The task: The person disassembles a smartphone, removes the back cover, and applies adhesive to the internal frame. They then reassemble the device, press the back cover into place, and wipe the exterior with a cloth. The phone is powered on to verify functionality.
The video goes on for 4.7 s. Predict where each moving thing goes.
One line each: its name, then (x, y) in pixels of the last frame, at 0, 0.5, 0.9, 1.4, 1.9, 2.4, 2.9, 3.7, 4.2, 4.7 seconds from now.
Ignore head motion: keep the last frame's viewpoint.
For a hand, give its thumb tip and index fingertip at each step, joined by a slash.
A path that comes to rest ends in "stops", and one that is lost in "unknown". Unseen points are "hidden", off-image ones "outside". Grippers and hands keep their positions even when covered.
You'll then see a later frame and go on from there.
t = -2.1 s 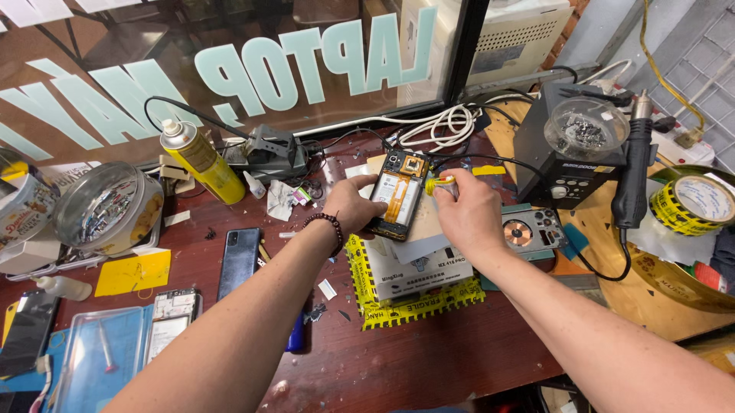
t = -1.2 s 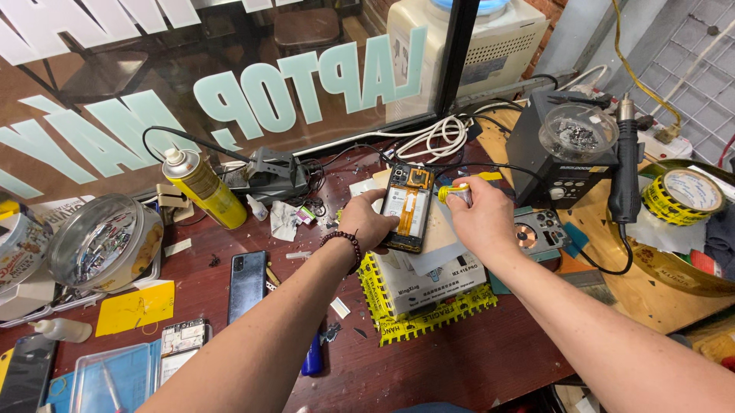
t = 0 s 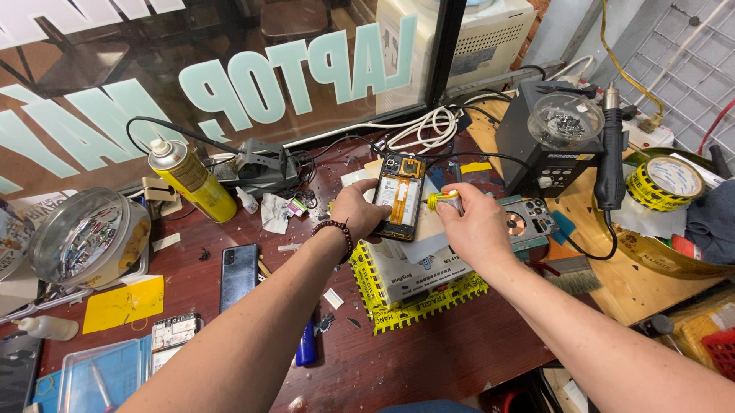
opened smartphone with orange flex cable: (399, 196) (398, 196) (397, 197) (395, 196) (396, 196) (395, 196) (375, 190) (360, 205) stops
yellow adhesive tube: (444, 201) (443, 212) (440, 224) (439, 232) (459, 222) (461, 217) (468, 193) (432, 184) (433, 187) (435, 200)
left hand: (390, 209)/(379, 182) (389, 209)/(379, 183) (389, 209)/(378, 183) (388, 209)/(378, 182) (387, 206)/(376, 190) (387, 199)/(390, 199) (380, 202)/(382, 197) (370, 209)/(372, 209) stops
right hand: (441, 205)/(445, 192) (441, 218)/(444, 205) (437, 232)/(440, 217) (437, 241)/(439, 225) (459, 221)/(451, 217) (471, 214)/(465, 213) (467, 192)/(464, 189) (426, 185)/(427, 177) (427, 188)/(429, 180) (431, 201)/(432, 193)

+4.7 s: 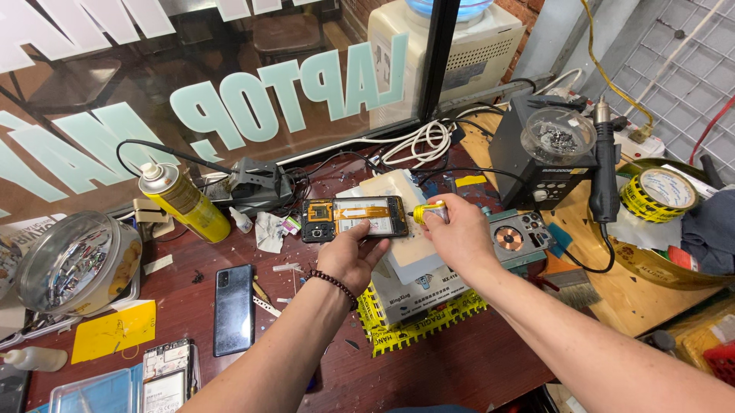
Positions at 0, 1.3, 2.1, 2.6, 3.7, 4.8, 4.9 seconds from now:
opened smartphone with orange flex cable: (354, 218) (352, 208) (360, 200) (365, 192) (394, 234) (393, 242) (394, 242)
yellow adhesive tube: (430, 213) (467, 210) (430, 218) (437, 208) (435, 189) (427, 188) (425, 189)
left hand: (365, 222)/(368, 221) (361, 216)/(361, 206) (268, 190)/(355, 178) (265, 176)/(358, 168) (342, 190)/(391, 212) (385, 230)/(387, 227) (386, 230)/(385, 228)
right hand: (426, 214)/(426, 206) (477, 205)/(468, 202) (445, 214)/(426, 210) (451, 201)/(428, 201) (448, 180)/(431, 177) (425, 187)/(423, 182) (422, 190)/(420, 184)

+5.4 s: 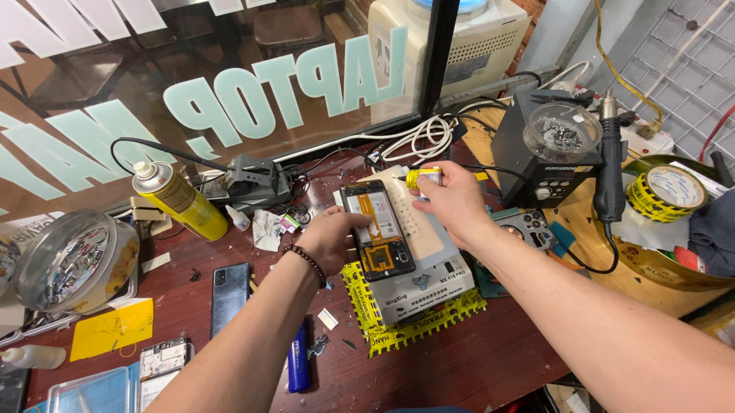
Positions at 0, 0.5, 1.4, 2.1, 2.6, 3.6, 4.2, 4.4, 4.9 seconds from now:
yellow adhesive tube: (423, 179) (406, 176) (404, 180) (407, 187) (410, 192) (423, 214) (428, 225) (430, 229) (435, 241)
right hand: (420, 179)/(418, 173) (402, 178)/(400, 169) (400, 182)/(401, 174) (404, 189)/(404, 180) (408, 196)/(407, 186) (422, 218)/(422, 205) (426, 229)/(426, 216) (429, 234)/(428, 221) (431, 247)/(430, 233)

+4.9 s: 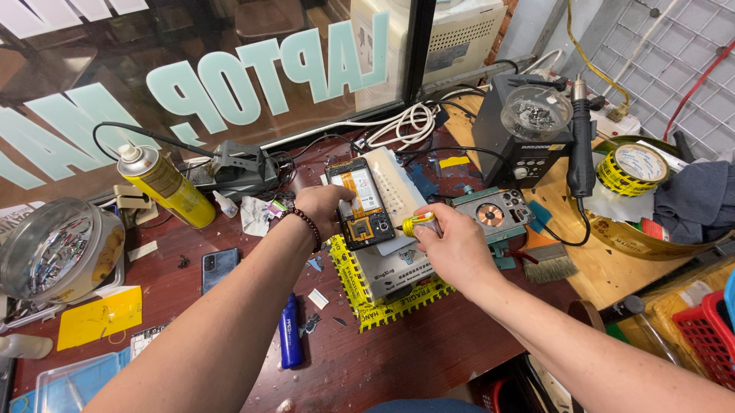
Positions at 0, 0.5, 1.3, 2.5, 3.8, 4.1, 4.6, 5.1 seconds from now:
opened smartphone with orange flex cable: (361, 204) (360, 205) (358, 203) (335, 198) (336, 200) (336, 199) (332, 193) (377, 198)
yellow adhesive tube: (419, 225) (420, 232) (426, 218) (414, 194) (409, 204) (408, 209) (420, 207) (443, 168)
left hand: (352, 192)/(351, 195) (352, 194)/(352, 194) (346, 193)/(347, 193) (326, 201)/(329, 196) (327, 200)/(328, 197) (326, 201)/(328, 197) (322, 192)/(320, 189) (368, 187)/(364, 185)
right hand: (415, 230)/(415, 217) (419, 238)/(418, 225) (429, 216)/(421, 209) (411, 194)/(412, 187) (407, 207)/(408, 195) (406, 211)/(406, 201) (420, 206)/(413, 197) (453, 165)/(448, 167)

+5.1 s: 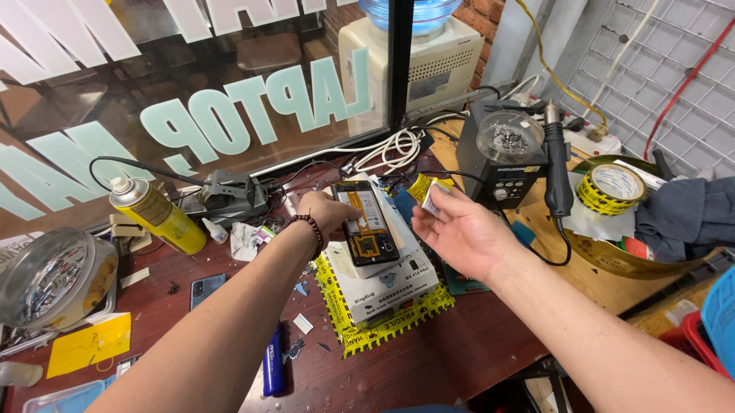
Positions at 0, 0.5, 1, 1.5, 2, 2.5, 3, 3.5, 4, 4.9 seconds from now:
opened smartphone with orange flex cable: (365, 223) (328, 226) stops
yellow adhesive tube: (428, 192) (301, 190) (178, 251) (210, 297) (175, 258) (211, 283) (218, 285) (206, 311) (165, 337) (105, 385)
dark blue phone back cover: (207, 290) (207, 290) (207, 290) (207, 290) (207, 290) (207, 290) (207, 290) (207, 290) (207, 290) (123, 332)
left hand: (359, 212)/(356, 209) (283, 191)/(299, 190) (170, 243)/(177, 244) (205, 293)/(216, 287) (123, 290)/(135, 280) (197, 350)/(201, 348) (217, 302)/(222, 289) (208, 310)/(206, 307) (169, 338)/(163, 337) (108, 384)/(99, 382)
right hand: (437, 189)/(433, 190) (309, 189)/(303, 184) (286, 249)/(285, 243) (220, 309)/(213, 291) (178, 262)/(183, 256) (216, 292)/(220, 283) (222, 296)/(221, 285) (272, 305)/(254, 282) (317, 280)/(314, 274) (268, 329)/(257, 303)

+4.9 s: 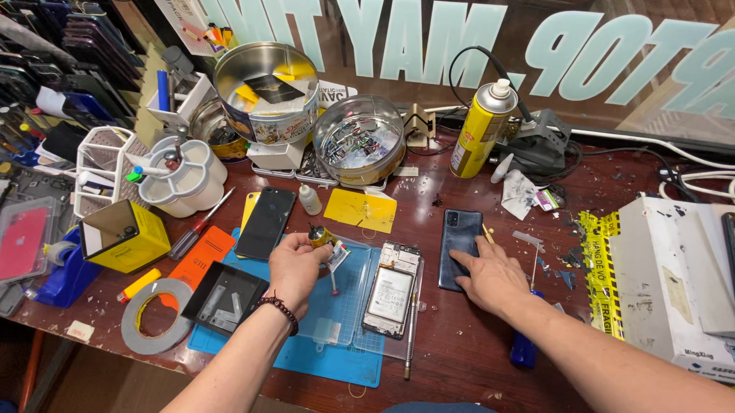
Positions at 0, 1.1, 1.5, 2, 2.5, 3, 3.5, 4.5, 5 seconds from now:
yellow adhesive tube: (327, 245) (372, 253) (380, 246) (476, 294) (559, 272) (577, 259) (581, 259) (641, 243) (612, 236)
dark blue phone back cover: (461, 250) (456, 267) (449, 264) stops
blue-handled screwdriver tool: (525, 342) (525, 342) (525, 342) (525, 342) (525, 342) (525, 342) (525, 342) (516, 320) (508, 320)
left hand: (331, 247)/(323, 241) (375, 256)/(369, 249) (383, 251)/(374, 243) (476, 296)/(475, 285) (507, 301)/(502, 298) (453, 329)/(457, 329) (464, 317)/(461, 319) (468, 307)/(448, 298) (476, 314)/(450, 308)
right hand: (457, 282)/(453, 251) (461, 267)/(468, 251) (520, 245)/(521, 250) (492, 314)/(488, 272) (564, 286)/(565, 268) (578, 272)/(575, 266) (586, 268)/(580, 267) (648, 256)/(638, 252) (619, 246)/(610, 245)

